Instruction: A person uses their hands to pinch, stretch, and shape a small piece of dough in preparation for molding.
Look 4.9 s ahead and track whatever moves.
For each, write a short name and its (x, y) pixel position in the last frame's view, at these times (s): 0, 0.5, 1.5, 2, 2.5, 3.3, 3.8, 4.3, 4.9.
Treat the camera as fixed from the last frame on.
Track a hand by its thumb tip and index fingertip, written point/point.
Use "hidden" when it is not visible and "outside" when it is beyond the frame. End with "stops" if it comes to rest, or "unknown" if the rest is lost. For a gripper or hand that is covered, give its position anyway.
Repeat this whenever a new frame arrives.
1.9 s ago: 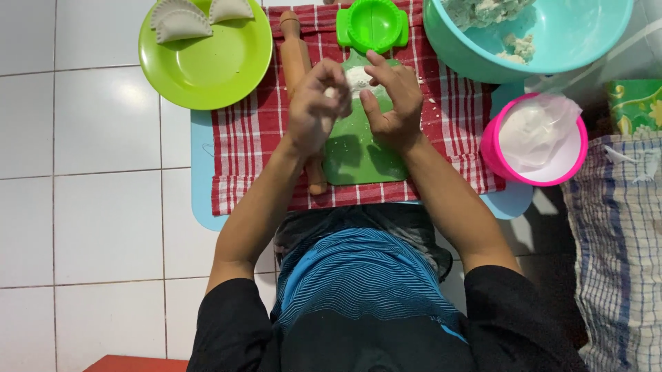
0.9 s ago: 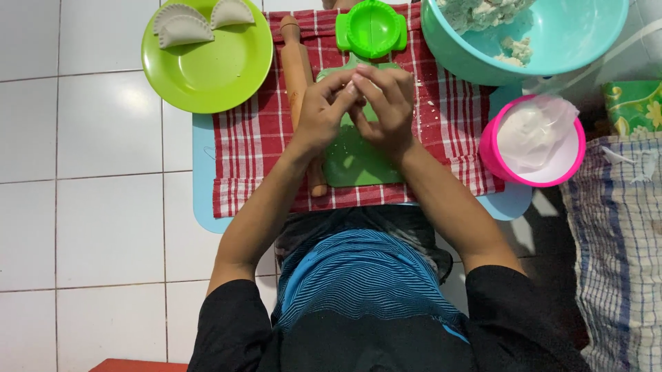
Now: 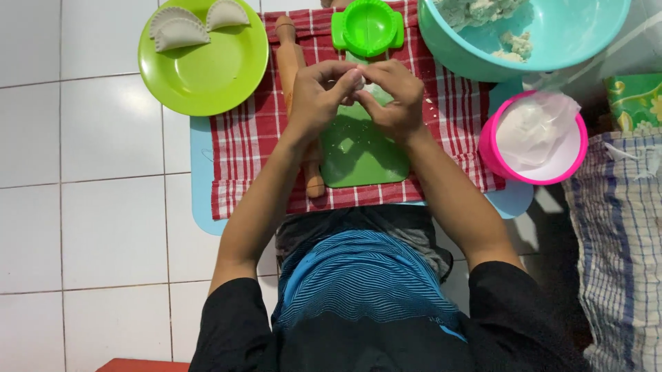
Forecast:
small piece of white dough: (358, 82) (348, 81) (348, 91) (347, 90) (354, 93) stops
left hand: (360, 72)/(365, 69) (355, 79)/(357, 69) (364, 94)/(355, 84) (356, 89)/(354, 72) (350, 81)/(352, 75) (348, 79)/(350, 73) (350, 82)/(352, 73) (352, 87)/(352, 86) (358, 89)/(360, 75)
right hand: (352, 86)/(358, 69) (345, 93)/(355, 69) (348, 94)/(352, 84) (347, 94)/(349, 89) (345, 102)/(350, 79) (340, 99)/(350, 79) (346, 100)/(350, 77) (340, 100)/(352, 77) (347, 94)/(355, 73)

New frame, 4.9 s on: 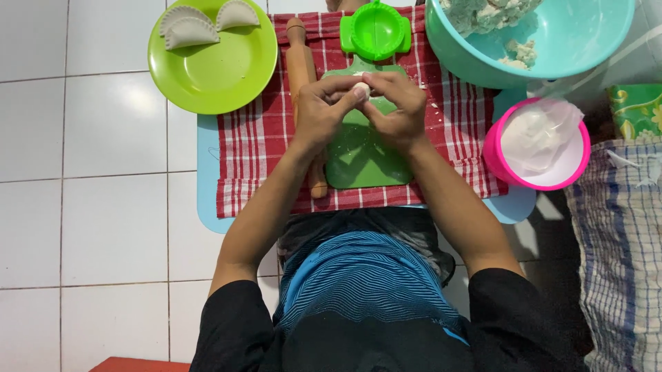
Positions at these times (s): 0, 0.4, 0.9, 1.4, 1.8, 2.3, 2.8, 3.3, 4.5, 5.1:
left hand: (365, 92)/(367, 78) (370, 92)/(360, 76) (356, 80)/(353, 73) (370, 88)/(363, 90) (355, 84)/(361, 74) (354, 80)/(360, 78) (365, 95)/(362, 88) (362, 88)/(360, 72) (360, 91)/(365, 87) (364, 89)/(364, 85)
right hand: (354, 96)/(362, 75) (357, 90)/(355, 86) (356, 95)/(358, 75) (358, 93)/(360, 82) (353, 105)/(365, 75) (362, 97)/(364, 71) (364, 96)/(365, 91) (364, 90)/(363, 71) (366, 103)/(366, 87) (359, 90)/(366, 68)

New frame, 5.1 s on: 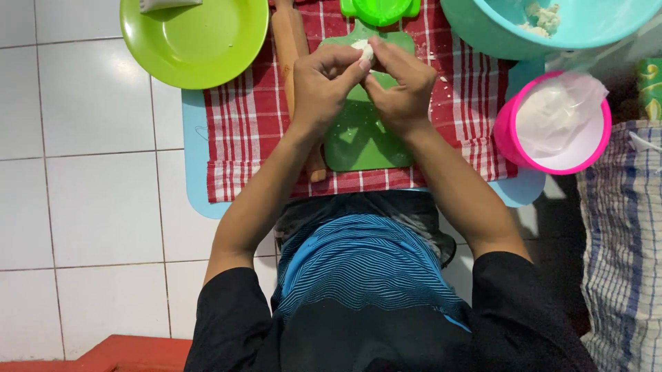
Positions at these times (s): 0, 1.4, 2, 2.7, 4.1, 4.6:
small piece of white dough: (365, 54) (378, 49) (372, 65) (367, 60) (322, 74) hidden
left hand: (368, 62)/(368, 57) (374, 64)/(375, 42) (380, 73)/(375, 66) (359, 49)/(367, 41) (303, 33)/(353, 31) (321, 32)/(347, 28)
right hand: (362, 62)/(371, 37) (375, 54)/(376, 36) (379, 66)/(376, 70) (355, 70)/(367, 47) (415, 81)/(419, 71) (411, 85)/(416, 81)

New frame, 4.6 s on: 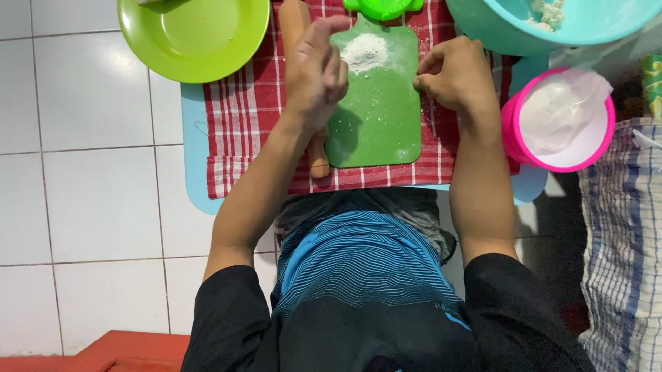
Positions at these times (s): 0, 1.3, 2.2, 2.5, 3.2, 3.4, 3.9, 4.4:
small piece of white dough: hidden (327, 64) hidden hidden (431, 38) (421, 38) hidden hidden
left hand: (323, 25)/(349, 22) (308, 26)/(348, 34) (313, 35)/(375, 17) (327, 52)/(377, 16) (374, 66)/(368, 39) (375, 72)/(371, 38) (374, 69)/(372, 49) (374, 66)/(371, 52)
right hand: (413, 81)/(418, 77) (378, 71)/(384, 78) (348, 100)/(346, 40) (374, 53)/(367, 50) (404, 38)/(417, 29) (408, 25)/(399, 18) (423, 34)/(422, 65) (407, 27)/(400, 42)

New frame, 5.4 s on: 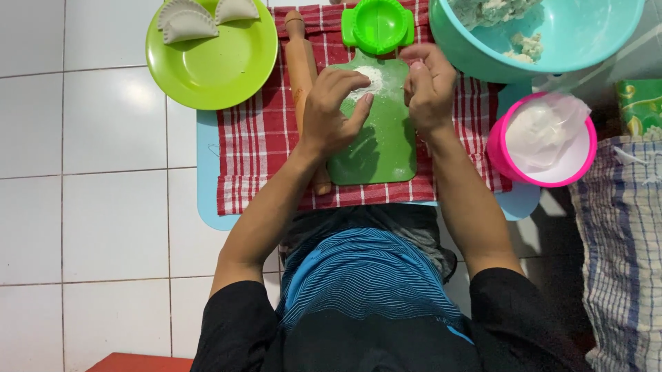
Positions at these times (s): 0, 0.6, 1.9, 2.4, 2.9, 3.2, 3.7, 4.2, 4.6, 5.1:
small piece of white dough: (417, 66) hidden (391, 74) (361, 88) (359, 88) (359, 87) (354, 86) (362, 88) (368, 85) (369, 95)
left hand: (371, 94)/(369, 84) (371, 94)/(369, 86) (369, 88)/(367, 77) (363, 86)/(373, 78) (355, 80)/(367, 74) (353, 79)/(362, 73) (351, 76)/(358, 73) (360, 81)/(364, 73) (370, 85)/(368, 72) (368, 90)/(367, 83)
right hand: (414, 62)/(401, 60) (407, 54)/(398, 65) (377, 76)/(400, 38) (350, 99)/(367, 61) (359, 97)/(366, 76) (362, 96)/(370, 78) (406, 72)/(400, 60) (362, 96)/(363, 80) (368, 90)/(371, 73) (363, 99)/(367, 86)

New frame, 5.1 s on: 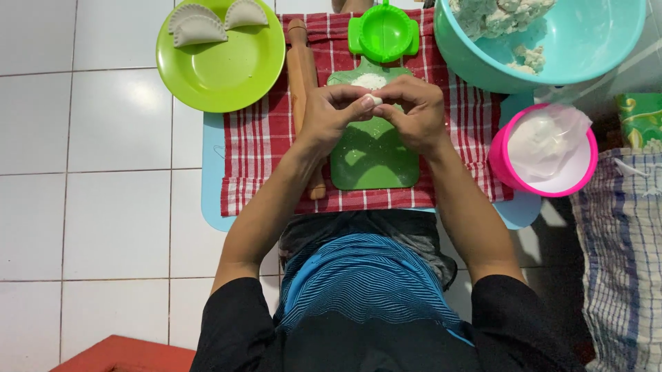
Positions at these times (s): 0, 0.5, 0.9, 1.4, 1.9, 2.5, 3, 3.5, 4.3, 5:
small piece of white dough: (373, 101) (373, 96) (366, 94) (377, 101) (370, 97) (370, 93) (370, 94) (373, 86) (369, 91) (370, 93)
left hand: (372, 97)/(371, 90) (370, 86)/(368, 86) (361, 84)/(365, 77) (373, 99)/(377, 83) (365, 87)/(372, 77) (370, 92)/(369, 83) (367, 91)/(365, 85) (374, 98)/(370, 77) (371, 88)/(364, 75) (377, 98)/(371, 81)
right hand: (368, 105)/(372, 92) (364, 101)/(367, 83) (365, 102)/(370, 85) (375, 105)/(379, 75) (368, 106)/(374, 81) (368, 99)/(368, 84) (365, 101)/(368, 86) (378, 89)/(379, 79) (367, 99)/(377, 74) (376, 90)/(380, 82)

